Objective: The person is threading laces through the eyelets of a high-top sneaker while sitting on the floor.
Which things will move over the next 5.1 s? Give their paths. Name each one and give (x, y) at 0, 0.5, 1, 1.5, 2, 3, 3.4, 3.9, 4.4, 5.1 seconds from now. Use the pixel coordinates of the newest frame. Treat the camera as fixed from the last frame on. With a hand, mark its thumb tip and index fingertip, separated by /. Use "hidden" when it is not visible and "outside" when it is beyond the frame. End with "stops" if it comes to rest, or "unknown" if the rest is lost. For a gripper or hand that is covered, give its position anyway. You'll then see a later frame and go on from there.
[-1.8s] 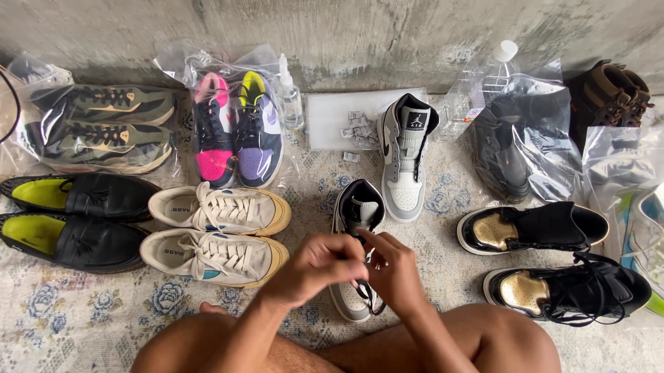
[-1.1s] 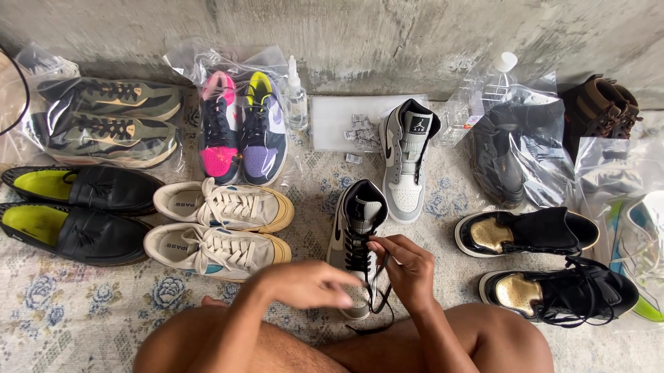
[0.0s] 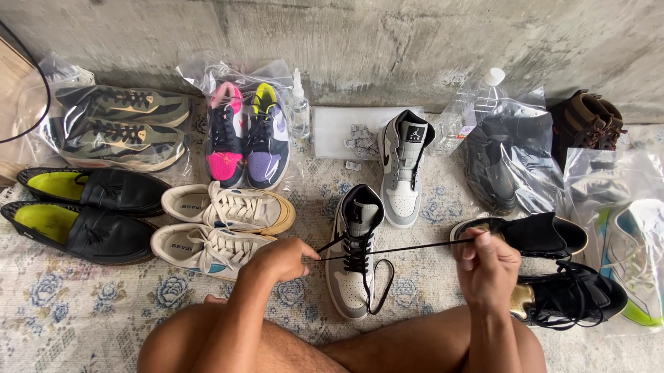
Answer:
black shoelace: (371, 253) (383, 265) (377, 266) (370, 265) (377, 266) (377, 259) (372, 258) (371, 256) (373, 254) (362, 245)
left hand: (308, 274)/(315, 258) (367, 265)/(373, 238) (372, 269)/(365, 275) (365, 262)/(359, 268) (384, 227)/(373, 216) (368, 221)/(371, 217) (370, 223)/(372, 219) (365, 230)/(373, 224) (361, 235)/(371, 234) (283, 239)/(293, 236)
right hand: (481, 237)/(468, 236) (422, 252)/(413, 258) (398, 241)/(384, 248) (373, 261)/(371, 239) (398, 241)/(403, 233) (380, 232)/(389, 233) (377, 233)/(385, 233) (377, 233)/(383, 232) (377, 226)/(385, 216) (380, 228)/(387, 228)

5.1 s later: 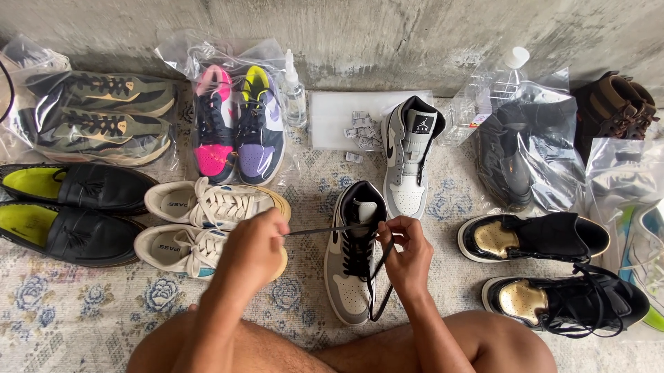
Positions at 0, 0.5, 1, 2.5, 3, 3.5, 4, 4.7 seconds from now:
black shoelace: (361, 245) (352, 243) (370, 254) (356, 246) (352, 245) (353, 245) (355, 246) (369, 259)
left hand: (272, 240)/(284, 235) (244, 244)/(242, 223) (355, 227)/(351, 224) (299, 243)/(286, 253) (287, 248)/(282, 255) (287, 247)/(285, 256) (291, 246)/(288, 255) (360, 234)/(366, 226)
right hand: (381, 224)/(390, 224) (382, 225)/(390, 226) (383, 224)/(392, 224) (372, 237)/(376, 227) (366, 235)/(375, 227) (372, 241)/(370, 218) (380, 236)/(371, 215) (380, 238)/(372, 215)

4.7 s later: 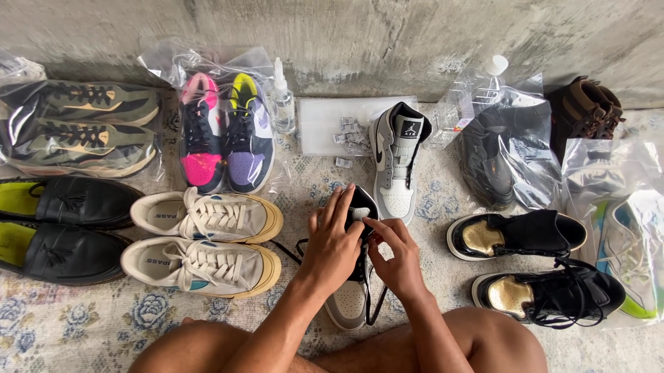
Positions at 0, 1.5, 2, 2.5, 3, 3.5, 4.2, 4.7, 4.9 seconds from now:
black shoelace: (363, 261) (362, 255) (360, 255) (358, 254) (356, 257) (353, 255) (381, 247) (379, 259) (376, 261)
left hand: (353, 237)/(358, 229) (348, 231)/(347, 229) (350, 239)/(345, 243) (350, 242)/(341, 247) (347, 243)/(339, 248) (328, 257)/(319, 267) (386, 271)/(366, 277) (370, 254)/(370, 258) (363, 255)/(365, 256)
right hand: (372, 240)/(365, 218) (369, 237)/(365, 221) (372, 237)/(367, 217) (369, 240)/(367, 216) (368, 236)/(367, 219) (372, 238)/(367, 217) (411, 264)/(406, 270) (409, 281)/(404, 286) (401, 270)/(397, 278)

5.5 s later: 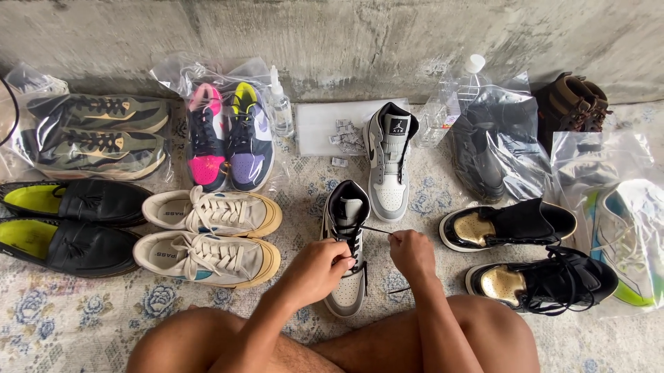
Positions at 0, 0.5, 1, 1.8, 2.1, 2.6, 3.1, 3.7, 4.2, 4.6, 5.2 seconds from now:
black shoelace: (359, 240) (336, 242) (331, 246) (335, 242) (333, 238) (335, 238) (339, 245) (344, 250) (344, 247) (344, 248) (335, 249)
left hand: (343, 263)/(344, 270) (304, 253)/(309, 269) (312, 271)/(310, 283) (284, 227)/(285, 236) (250, 203)/(255, 215) (260, 191)/(259, 187) (278, 196)/(282, 200) (305, 220)/(307, 224) (312, 228)/(315, 227) (314, 227)/(317, 225) (323, 225)/(322, 221)
right hand: (391, 243)/(391, 251) (387, 243)/(398, 237) (352, 244)/(341, 230) (386, 271)/(379, 259) (388, 265)/(383, 257) (384, 267)/(378, 262) (388, 264)/(376, 258) (383, 268)/(375, 262) (372, 247)/(366, 239) (368, 244)/(361, 237) (342, 228)/(336, 218)

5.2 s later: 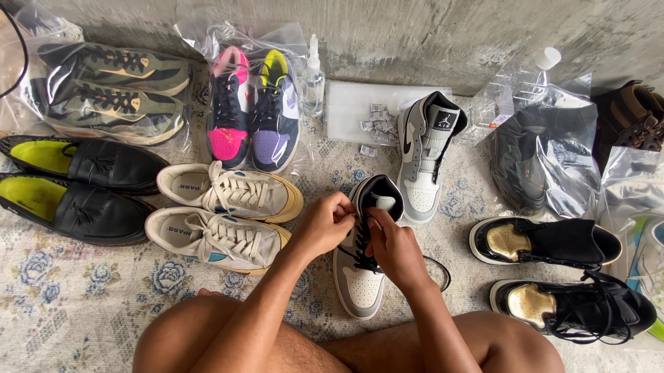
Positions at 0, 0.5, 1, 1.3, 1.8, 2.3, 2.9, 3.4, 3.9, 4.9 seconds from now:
black shoelace: (363, 247) (365, 247) (377, 238) (386, 236) (405, 233) (405, 234) (398, 234) (390, 241) (370, 248) (384, 240)
left hand: (353, 219)/(351, 215) (364, 215)/(351, 216) (362, 218)/(347, 215) (362, 217)/(345, 213) (380, 247)/(383, 234) (366, 234)/(368, 235) (362, 228)/(359, 233) (365, 230)/(354, 232) (356, 230)/(359, 230) (358, 226)/(357, 227)
right hand: (374, 225)/(367, 213) (380, 224)/(377, 221) (423, 232)/(419, 229) (447, 237)/(443, 237) (442, 236)/(438, 233) (448, 235)/(442, 233) (472, 241)/(468, 241) (477, 261)/(477, 261) (376, 227)/(376, 219) (419, 239)/(417, 235)

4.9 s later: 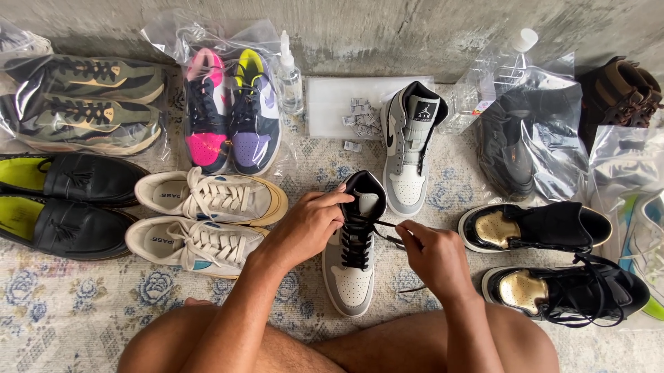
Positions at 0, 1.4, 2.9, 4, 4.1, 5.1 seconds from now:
left hand: (339, 223)/(338, 225) (339, 221)/(342, 213) (342, 220)/(337, 210) (348, 203)/(335, 193) (347, 204)/(341, 186) (346, 219)/(350, 218)
right hand: (403, 233)/(401, 229) (415, 236)/(412, 232) (408, 241)/(406, 239) (428, 252)/(430, 255) (427, 249)/(430, 251) (425, 248)/(424, 244)

